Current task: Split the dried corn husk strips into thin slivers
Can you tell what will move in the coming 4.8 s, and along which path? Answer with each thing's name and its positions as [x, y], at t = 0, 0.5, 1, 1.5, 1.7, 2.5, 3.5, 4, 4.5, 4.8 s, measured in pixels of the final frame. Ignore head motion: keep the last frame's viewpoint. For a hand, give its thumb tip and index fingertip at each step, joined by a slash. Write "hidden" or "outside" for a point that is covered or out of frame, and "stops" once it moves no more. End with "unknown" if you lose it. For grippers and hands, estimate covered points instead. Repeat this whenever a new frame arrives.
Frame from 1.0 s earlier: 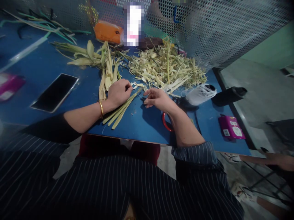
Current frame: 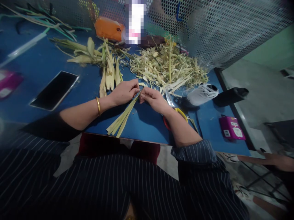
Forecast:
bundle of thin corn husk strips: [127, 112] [127, 112] [127, 112] [129, 105] [123, 101] [114, 89] [118, 77] [119, 75] [120, 75] [113, 94]
scissors with red and yellow handles: [174, 108] [174, 108] [174, 108] [174, 108] [174, 108] [170, 117] [169, 110] [144, 105] [149, 103] [158, 108]
left hand: [137, 90]/[136, 92] [137, 92]/[136, 94] [140, 88]/[139, 89] [146, 92]/[143, 96] [142, 89]/[139, 90] [135, 82]/[130, 85] [133, 78]/[128, 82] [127, 76]/[119, 85] [130, 78]/[127, 84] [131, 67]/[136, 80]
right hand: [140, 95]/[143, 101] [140, 95]/[143, 100] [139, 94]/[141, 99] [152, 84]/[150, 89] [153, 84]/[151, 89] [160, 108]/[161, 104] [175, 118]/[162, 109] [164, 96]/[135, 107] [154, 99]/[140, 103] [157, 112]/[161, 107]

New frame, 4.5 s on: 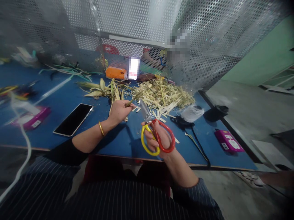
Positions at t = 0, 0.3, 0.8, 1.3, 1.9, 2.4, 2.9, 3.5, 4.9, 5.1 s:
bundle of thin corn husk strips: [127, 105] [122, 118] [126, 125] [155, 79] [150, 83] [154, 93] [156, 100] [149, 102] [142, 114] [143, 114]
scissors with red and yellow handles: [152, 124] [158, 127] [163, 130] stops
left hand: [135, 106]/[132, 110] [136, 100]/[140, 107] [142, 110]/[144, 117] [133, 128]/[128, 130] [145, 104]/[145, 102] [147, 107]/[147, 110] unknown
right hand: [155, 121]/[144, 125] [159, 130]/[161, 127] [145, 110]/[143, 109] [156, 102]/[157, 106] [151, 104]/[152, 108] [149, 105]/[150, 107] [152, 103]/[154, 106] [156, 105]/[154, 106] [145, 115]/[143, 115] [144, 116]/[144, 116]

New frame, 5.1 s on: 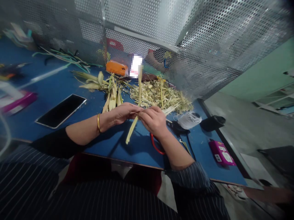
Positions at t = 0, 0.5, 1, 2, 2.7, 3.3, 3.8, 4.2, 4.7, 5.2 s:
bundle of thin corn husk strips: [138, 114] [136, 112] [139, 112] [140, 110] [142, 118] [140, 118] [141, 120] [139, 115] [132, 111] [135, 112]
left hand: [142, 111]/[142, 112] [143, 106]/[145, 106] [147, 110]/[144, 113] [146, 110]/[147, 108] [151, 122]/[146, 118] [148, 117]/[145, 118] [147, 118]/[145, 113] [146, 113]/[146, 112] [142, 110]/[142, 107] [143, 112]/[144, 109]
right hand: [140, 116]/[139, 116] [139, 118]/[135, 117] [142, 112]/[139, 110] [154, 102]/[152, 106] [147, 106]/[146, 107] [146, 107]/[145, 111] [146, 106]/[149, 113] [148, 104]/[149, 114] [143, 112]/[144, 117] [146, 109]/[145, 109]

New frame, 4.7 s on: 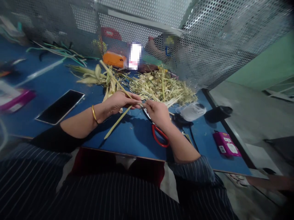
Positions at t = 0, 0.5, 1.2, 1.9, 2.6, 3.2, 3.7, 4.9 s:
bundle of thin corn husk strips: [132, 105] [134, 105] [130, 101] [135, 107] [144, 103] [144, 107] [143, 109] [140, 107]
left hand: [142, 102]/[141, 100] [142, 105]/[143, 102] [138, 101]/[140, 95] [144, 99]/[146, 98] [146, 102]/[149, 100] [142, 107]/[150, 106] [149, 105]/[150, 110] [142, 101]/[144, 106]
right hand: [143, 105]/[145, 110] [145, 102]/[145, 102] [139, 112]/[137, 113] [136, 112]/[132, 110] [149, 99]/[151, 107] [147, 102]/[151, 108] [143, 104]/[146, 109] [145, 107]/[142, 106]

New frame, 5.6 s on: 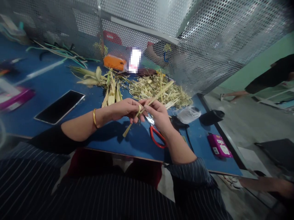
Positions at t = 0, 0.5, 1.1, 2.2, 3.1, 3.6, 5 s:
bundle of thin corn husk strips: [143, 109] [140, 110] [143, 107] [140, 103] [141, 107] [142, 108] [141, 116]
left hand: [146, 109]/[145, 116] [145, 108]/[143, 111] [146, 110]/[144, 110] [142, 100]/[139, 100] [145, 107]/[140, 105] [147, 108]/[141, 105] [148, 119]/[146, 114]
right hand: [145, 106]/[146, 106] [145, 105]/[144, 108] [146, 104]/[146, 108] [148, 103]/[145, 103] [152, 103]/[148, 104] [151, 105]/[148, 108] [143, 85]/[147, 91]

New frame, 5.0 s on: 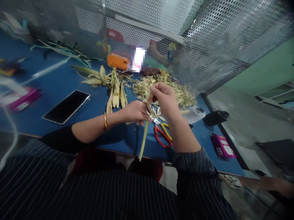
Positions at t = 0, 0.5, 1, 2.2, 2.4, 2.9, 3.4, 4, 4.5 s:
bundle of thin corn husk strips: [147, 117] [148, 121] [150, 113] [140, 98] [141, 98] [148, 100] stops
left hand: [154, 120]/[151, 115] [155, 122]/[151, 125] [154, 114]/[150, 116] [146, 97]/[145, 96] [147, 97]/[144, 95] [151, 101]/[146, 102] [150, 104]/[146, 108] [147, 99]/[145, 102] [147, 99]/[146, 105]
right hand: [150, 86]/[153, 93] [155, 86]/[153, 88] [152, 101]/[155, 108] [140, 115]/[140, 123] [140, 112]/[140, 119] [164, 98]/[161, 101] [160, 100]/[157, 102] [157, 101]/[156, 106] [162, 100]/[157, 103]

